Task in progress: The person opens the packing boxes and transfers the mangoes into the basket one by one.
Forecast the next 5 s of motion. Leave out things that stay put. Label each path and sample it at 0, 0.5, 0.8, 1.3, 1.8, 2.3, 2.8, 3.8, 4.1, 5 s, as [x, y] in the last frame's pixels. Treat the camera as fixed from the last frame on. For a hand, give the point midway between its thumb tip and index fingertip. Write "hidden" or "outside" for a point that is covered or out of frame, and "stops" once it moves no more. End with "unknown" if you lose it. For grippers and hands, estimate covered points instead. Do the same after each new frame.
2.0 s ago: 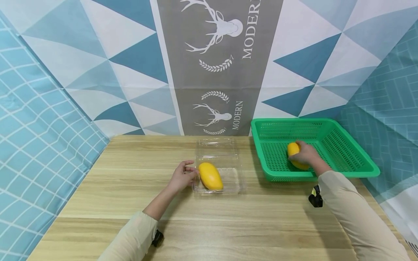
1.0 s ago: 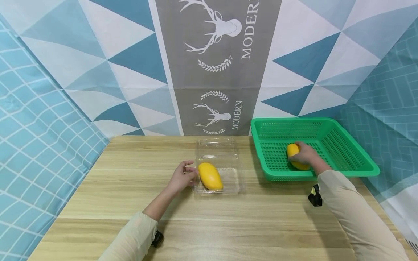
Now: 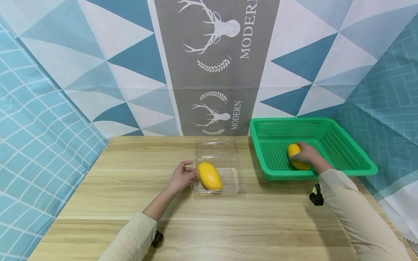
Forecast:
right hand: [293, 150] [295, 146] [294, 143] [292, 138] [287, 137] [280, 138] [271, 139] [260, 140] [256, 141] [244, 145]

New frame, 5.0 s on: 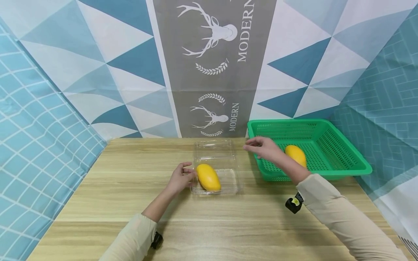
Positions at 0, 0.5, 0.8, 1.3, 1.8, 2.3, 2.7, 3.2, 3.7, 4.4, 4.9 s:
right hand: [241, 146] [235, 148] [230, 151] [223, 154] [217, 158] [213, 162] [210, 165] [207, 166] [205, 169] [201, 170] [199, 172]

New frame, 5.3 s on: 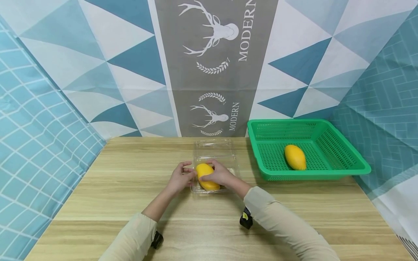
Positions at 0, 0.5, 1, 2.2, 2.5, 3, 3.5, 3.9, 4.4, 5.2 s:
yellow mango: [208, 177] [209, 176] [211, 176] [217, 171] [219, 168] [222, 164] [227, 159] [233, 155] [239, 151] [250, 146]
right hand: [198, 172] [199, 171] [201, 170] [208, 165] [210, 162] [213, 157] [219, 152] [225, 147] [232, 143] [243, 137]

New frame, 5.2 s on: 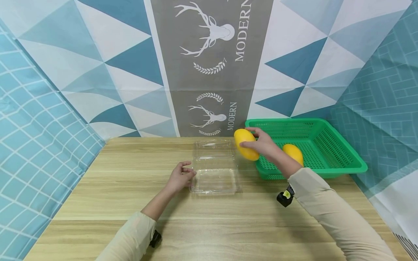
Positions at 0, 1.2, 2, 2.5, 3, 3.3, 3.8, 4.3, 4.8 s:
yellow mango: [247, 145] [262, 142] [267, 142] [272, 143] [277, 144] [280, 145] [284, 146] [289, 146] [293, 147]
right hand: [241, 136] [256, 133] [262, 133] [266, 134] [272, 135] [275, 136] [279, 136] [284, 137] [289, 137]

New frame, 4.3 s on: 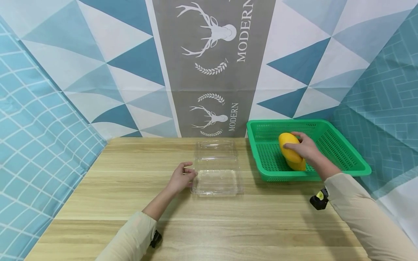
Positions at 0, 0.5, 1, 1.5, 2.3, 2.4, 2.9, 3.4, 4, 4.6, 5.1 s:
yellow mango: [291, 148] [295, 149] [299, 150] [301, 150] [305, 150] [307, 151] [311, 152] [315, 152] [317, 153] stops
right hand: [286, 138] [291, 139] [295, 140] [297, 141] [303, 140] [304, 141] [308, 141] [313, 143] [316, 145] stops

